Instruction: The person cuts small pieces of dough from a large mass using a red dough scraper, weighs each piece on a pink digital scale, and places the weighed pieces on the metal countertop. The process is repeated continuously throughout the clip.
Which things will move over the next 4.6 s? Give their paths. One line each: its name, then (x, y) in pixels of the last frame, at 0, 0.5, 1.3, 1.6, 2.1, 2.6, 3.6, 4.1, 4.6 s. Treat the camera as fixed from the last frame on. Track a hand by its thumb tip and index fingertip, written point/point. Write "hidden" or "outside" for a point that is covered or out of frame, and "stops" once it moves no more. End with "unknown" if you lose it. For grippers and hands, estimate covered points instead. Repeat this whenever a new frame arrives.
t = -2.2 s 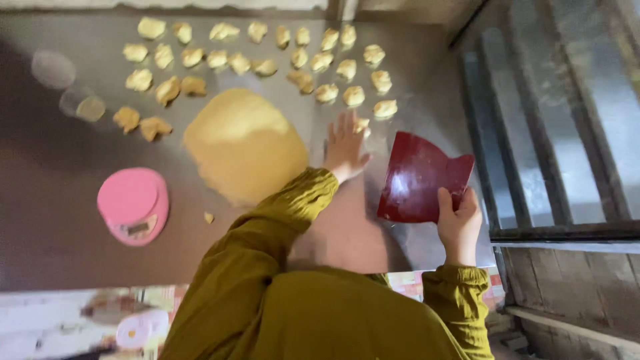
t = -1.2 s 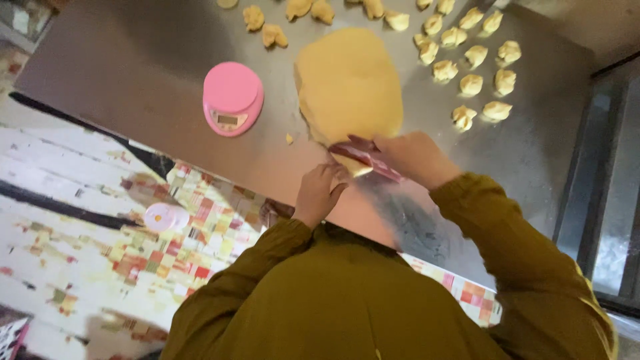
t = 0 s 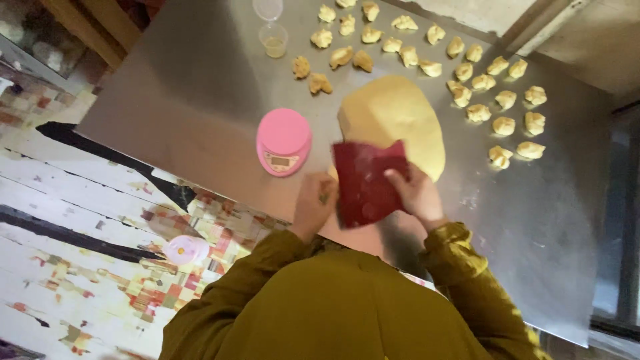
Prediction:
red dough scraper: (368, 182) (382, 144) (386, 154) (366, 201) (353, 176) (355, 169) (454, 207) (534, 236) (469, 203)
small dough piece: (331, 177) (279, 134) (278, 129) (278, 129) (278, 129) (278, 129) (394, 159) (473, 141) (480, 144)
tiny dough scrap: (336, 178) (336, 178) (336, 178) (336, 178) (280, 134) hidden hidden hidden hidden
left hand: (340, 189)/(335, 183) (274, 140)/(272, 123) (275, 143)/(273, 129) (324, 188)/(331, 174) (285, 141)/(280, 131) (258, 128)/(249, 117) (387, 168)/(402, 152) (466, 145)/(473, 136) (418, 220)/(429, 212)
right hand: (382, 171)/(395, 173) (413, 151)/(414, 159) (406, 161)/(412, 175) (375, 192)/(395, 201) (364, 169)/(377, 178) (367, 164)/(378, 172) (476, 210)/(479, 224) (559, 245)/(562, 262) (492, 212)/(501, 207)

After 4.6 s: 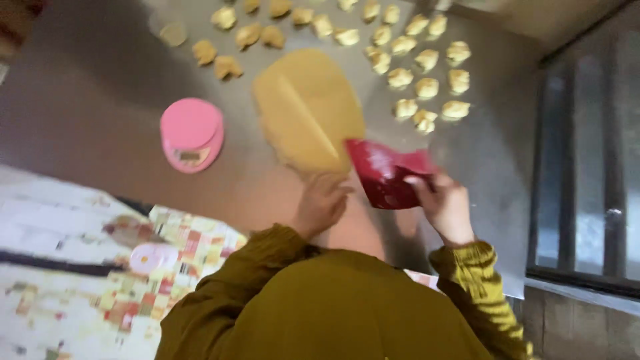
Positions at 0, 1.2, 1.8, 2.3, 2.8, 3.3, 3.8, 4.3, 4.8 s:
red dough scraper: (388, 174) (300, 163) (298, 156) (296, 149) (301, 151) (314, 150) (304, 156) (273, 180) (266, 180)
small dough piece: hidden (302, 180) (280, 178) (195, 127) (188, 121) (188, 121) (220, 132) (251, 176) (249, 176)
left hand: (345, 198)/(354, 189) (295, 187)/(278, 171) (270, 177)/(262, 178) (191, 136)/(188, 124) (145, 124)/(145, 111) (151, 122)/(161, 114) (208, 138)/(233, 131) (251, 186)/(256, 170) (253, 182)/(255, 170)
right hand: (410, 180)/(420, 174) (301, 155)/(299, 141) (305, 148)/(327, 143) (306, 152)/(329, 154) (313, 163)/(332, 164) (326, 158)/(343, 147) (314, 160)/(337, 158) (282, 171)/(298, 171) (269, 171)/(278, 162)

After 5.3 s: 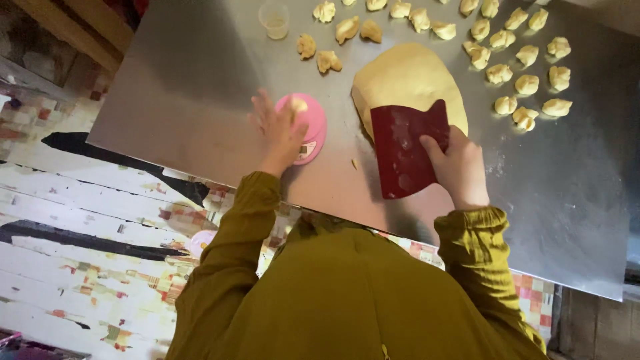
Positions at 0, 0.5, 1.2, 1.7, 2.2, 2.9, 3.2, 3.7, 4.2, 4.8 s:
red dough scraper: (408, 148) (412, 151) (388, 169) (385, 168) (386, 169) (389, 171) (390, 174) (384, 174) (384, 178) (385, 179)
small dough piece: (297, 105) (284, 108) (297, 100) (303, 110) (302, 113) (306, 111) (301, 114) (302, 111) (292, 78) (302, 110)
tiny dough scrap: (354, 163) (354, 163) (354, 163) (354, 163) (330, 141) (297, 112) hidden hidden hidden hidden
left hand: (310, 121)/(292, 99) (252, 111)/(258, 92) (309, 116)/(300, 99) (310, 128)/(312, 111) (356, 173)/(357, 164) (307, 119)/(295, 113) (278, 114)/(277, 110) (307, 108)/(301, 93) (286, 77)/(287, 58) (308, 118)/(308, 101)
right hand: (422, 136)/(440, 145) (430, 140)/(443, 148) (399, 162)/(415, 157) (396, 162)/(411, 156) (393, 160)/(409, 158) (401, 158)/(418, 161) (405, 161)/(422, 164) (397, 163)/(415, 169) (401, 169)/(411, 173) (399, 174)/(414, 172)

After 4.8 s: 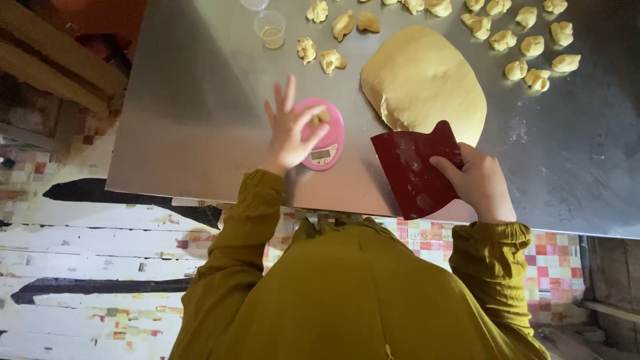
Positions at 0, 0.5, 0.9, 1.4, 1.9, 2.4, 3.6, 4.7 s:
red dough scraper: (417, 170) (414, 170) (412, 173) (539, 166) (634, 182) (619, 126) (615, 100) (404, 129)
small dough piece: (319, 117) (315, 115) (318, 116) (470, 124) (568, 94) stops
left hand: (327, 123)/(324, 107) (287, 106)/(286, 94) (316, 125)/(317, 106) (459, 131)/(467, 116) (566, 117)/(565, 94) (510, 123)/(515, 104) (539, 146)/(541, 126) (380, 156)/(377, 153)
right hand: (432, 162)/(445, 157) (424, 162)/(441, 162) (429, 166)/(444, 162) (556, 156)/(573, 153) outside (639, 123)/outside (630, 95)/outside (408, 121)/(419, 113)

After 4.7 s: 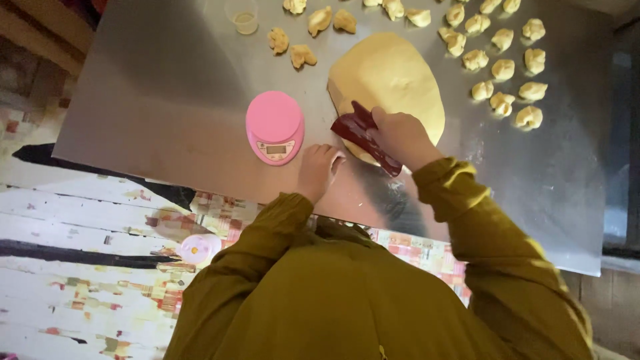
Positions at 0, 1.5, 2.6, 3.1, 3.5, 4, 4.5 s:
red dough scraper: (366, 138) (345, 172) (364, 155) (404, 151) (378, 142) (372, 151) (371, 160)
small dough piece: (360, 153) (325, 160) (267, 116) stops
left hand: (344, 161)/(342, 158) (333, 160)/(333, 149) (246, 118)/(230, 97) (311, 131)/(308, 116) (353, 156)/(350, 142) (348, 156)/(345, 149) (267, 113)/(262, 112)
right hand: (371, 131)/(382, 124) (350, 160)/(366, 155) (372, 150)/(390, 154) (413, 150)/(438, 143) (384, 138)/(396, 130) (376, 136)/(392, 131) (380, 151)/(392, 149)

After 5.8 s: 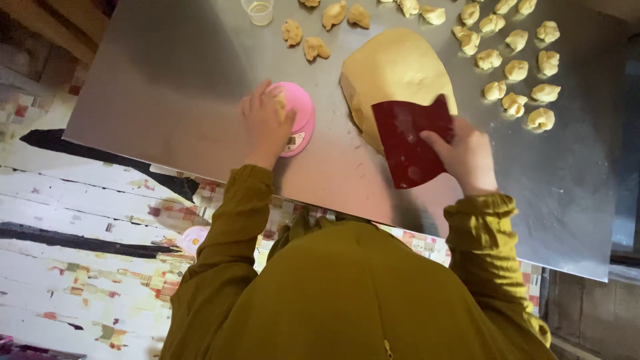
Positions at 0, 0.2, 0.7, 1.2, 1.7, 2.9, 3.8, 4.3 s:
red dough scraper: (413, 140) (395, 131) (384, 129) (376, 145) (398, 131) (395, 139) (548, 204) (585, 204)
small dough piece: (279, 104) (278, 105) (278, 105) (278, 105) (278, 105) (279, 97) (507, 142) (539, 138)
left hand: (298, 110)/(280, 90) (338, 132)/(336, 115) (361, 145)/(358, 132) (327, 136)/(318, 135) (278, 105)/(270, 93) (283, 99)/(271, 90) (499, 144)/(504, 135) (533, 166)/(549, 139)
right hand: (418, 134)/(444, 133) (401, 128)/(421, 121) (390, 116)/(405, 113) (388, 136)/(399, 137) (412, 125)/(424, 127) (405, 133)/(421, 134) (566, 212)/(573, 224) (605, 214)/(617, 224)

